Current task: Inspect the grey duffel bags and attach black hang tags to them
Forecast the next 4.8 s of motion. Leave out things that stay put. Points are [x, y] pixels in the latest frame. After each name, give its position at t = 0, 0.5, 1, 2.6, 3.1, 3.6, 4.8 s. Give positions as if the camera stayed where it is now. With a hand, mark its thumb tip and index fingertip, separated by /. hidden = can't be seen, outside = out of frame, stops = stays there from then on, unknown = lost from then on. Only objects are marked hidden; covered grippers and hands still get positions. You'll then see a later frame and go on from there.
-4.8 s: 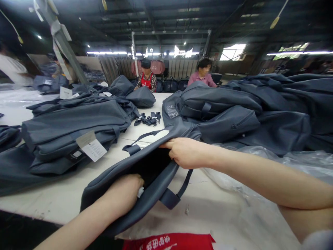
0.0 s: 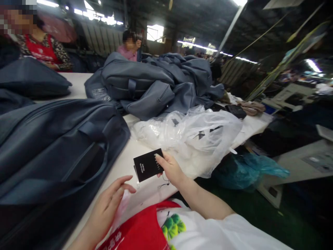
black hang tag: [149, 165] [114, 183] [121, 184] [116, 183] [102, 198] [82, 217] outside
white wiping cloth: [123, 201] [101, 219] [106, 215] hidden hidden hidden outside
left hand: [126, 190]/[132, 183] [108, 188]/[110, 183] [115, 191]/[114, 189] unknown
right hand: [156, 156]/[154, 163] [138, 181]/[135, 182] [139, 166]/[134, 172] [128, 175]/[122, 174] unknown

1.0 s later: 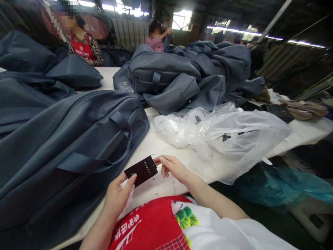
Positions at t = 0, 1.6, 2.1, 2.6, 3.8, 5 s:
black hang tag: [141, 171] [138, 170] [126, 179] [111, 191] [47, 191] [66, 169]
white wiping cloth: [128, 194] hidden hidden hidden [19, 176] hidden
right hand: [158, 158]/[153, 162] [149, 164]/[143, 162] unknown

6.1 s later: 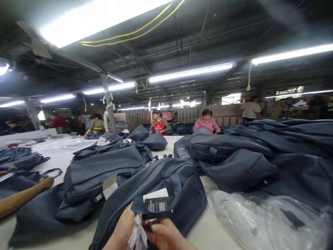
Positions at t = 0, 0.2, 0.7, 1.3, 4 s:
grey duffel bag: [153, 198] [153, 198] [153, 198] [153, 198] [169, 221]
black hang tag: [156, 203] [158, 205] [158, 208] [153, 209] [185, 244]
white wiping cloth: [138, 234] [138, 236] [133, 226] [126, 205] outside
left hand: [143, 199]/[143, 205] [142, 203]/[145, 209] [136, 197]/[136, 207] [134, 185]/[133, 186] outside
right hand: [152, 230]/[145, 216] [155, 216]/[153, 210] [159, 208]/[158, 207] [157, 216]/[155, 219] [196, 184]/[193, 183]

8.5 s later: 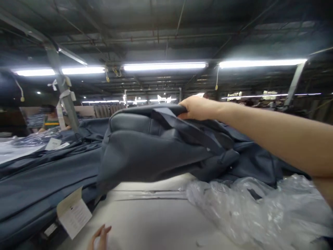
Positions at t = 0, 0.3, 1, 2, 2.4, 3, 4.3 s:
grey duffel bag: [161, 144] [147, 229] outside outside [193, 237] [216, 233] outside
right hand: [177, 119]/[180, 114] [160, 194]/[161, 183] [154, 241]/[151, 212] [197, 232]/[197, 212] [218, 235]/[219, 191] [221, 241]/[221, 201] [227, 246]/[227, 209]

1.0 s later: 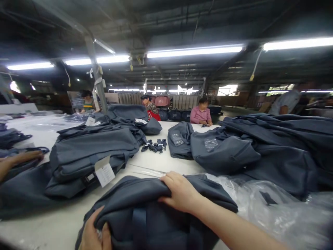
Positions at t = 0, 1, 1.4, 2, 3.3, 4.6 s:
grey duffel bag: [156, 215] [162, 209] [192, 206] [219, 211] [202, 220] [175, 223]
right hand: [160, 201]/[160, 182] [197, 205]/[199, 190] [216, 213]/[225, 180] [217, 218]/[226, 189] [222, 223]/[230, 197] [223, 205]/[228, 198]

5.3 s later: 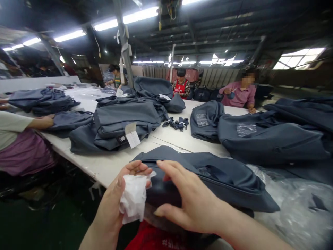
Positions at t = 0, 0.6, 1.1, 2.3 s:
white wiping cloth: [134, 197] [161, 181] [182, 171] [211, 143]
left hand: [123, 175]/[134, 164] [143, 178]/[141, 173] [122, 151]/[124, 144] [144, 134]/[148, 130]
right hand: [163, 203]/[158, 166] [180, 165]/[175, 172] [208, 158]/[201, 153] [220, 152]/[216, 143]

